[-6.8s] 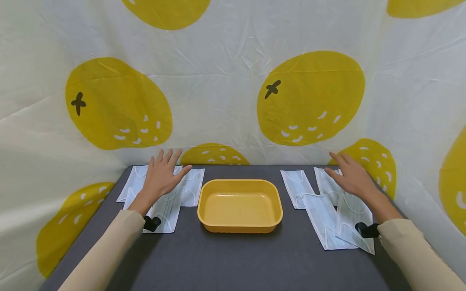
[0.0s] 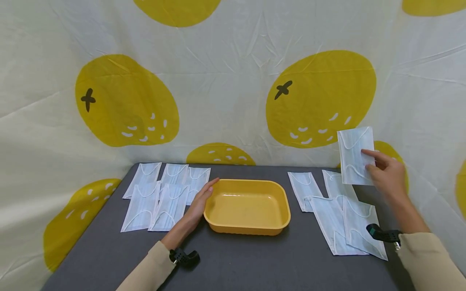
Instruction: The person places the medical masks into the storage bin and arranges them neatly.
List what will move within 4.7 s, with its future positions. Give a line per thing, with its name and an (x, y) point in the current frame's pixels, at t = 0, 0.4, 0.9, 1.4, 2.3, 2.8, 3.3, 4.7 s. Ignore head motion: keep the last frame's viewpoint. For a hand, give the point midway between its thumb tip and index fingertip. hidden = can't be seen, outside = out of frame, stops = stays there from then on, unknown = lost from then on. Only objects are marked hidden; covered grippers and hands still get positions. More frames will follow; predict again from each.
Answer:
light blue medical mask: (357, 156) (338, 154) (314, 156) (293, 164) (260, 182) (253, 195) (247, 202) (243, 205)
right hand: (373, 157) (354, 154) (329, 158) (307, 164) (272, 180) (261, 191) (253, 197) (247, 199)

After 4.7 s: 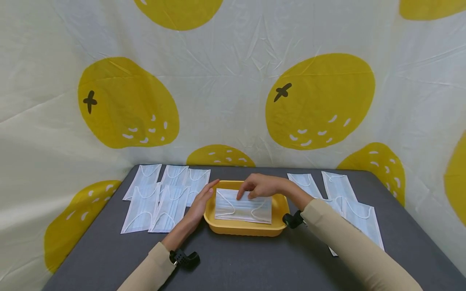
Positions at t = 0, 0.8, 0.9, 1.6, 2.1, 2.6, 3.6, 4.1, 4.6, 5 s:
right hand: (247, 200) (251, 197) (250, 197) (246, 197) (245, 197) (247, 194) (282, 188) (310, 182) (335, 179) (352, 184)

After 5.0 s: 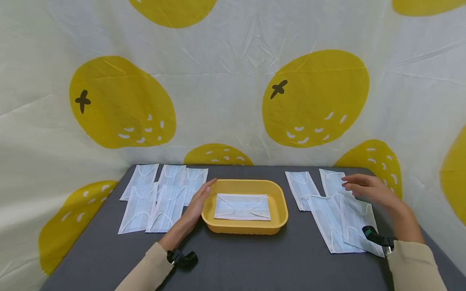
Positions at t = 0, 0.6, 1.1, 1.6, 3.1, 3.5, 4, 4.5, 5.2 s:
light blue medical mask: (359, 223) (359, 223) (359, 223) (359, 225) (356, 222) (354, 217) (353, 208) (350, 201) (345, 187)
right hand: (350, 184) (363, 196) (369, 202) (370, 204) (360, 197) (358, 197) (358, 192) (356, 189) (350, 175)

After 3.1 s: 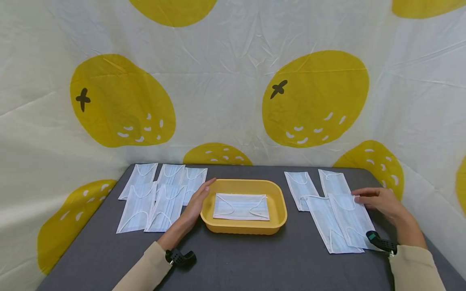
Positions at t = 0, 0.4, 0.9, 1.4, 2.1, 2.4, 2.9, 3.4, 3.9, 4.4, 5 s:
light blue medical mask: (355, 221) (353, 217) (352, 208) (349, 200) (344, 187) (340, 182) (328, 174) (320, 173) (309, 173) (296, 173) (275, 175)
right hand: (359, 198) (357, 197) (357, 193) (355, 189) (349, 175) (348, 170) (337, 167) (327, 166) (317, 167) (302, 165) (278, 166)

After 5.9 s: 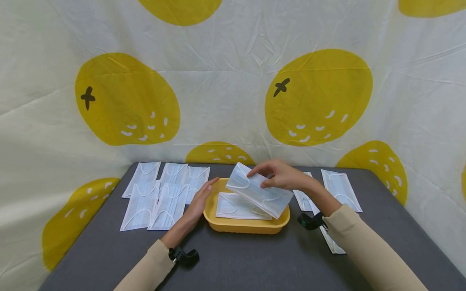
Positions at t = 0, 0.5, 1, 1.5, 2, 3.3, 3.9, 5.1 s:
light blue medical mask: (259, 191) (251, 200) (248, 203) (248, 204) (246, 203) (245, 205) stops
right hand: (258, 183) (250, 194) (249, 199) (248, 198) (246, 196) (242, 198) (241, 197) (269, 181)

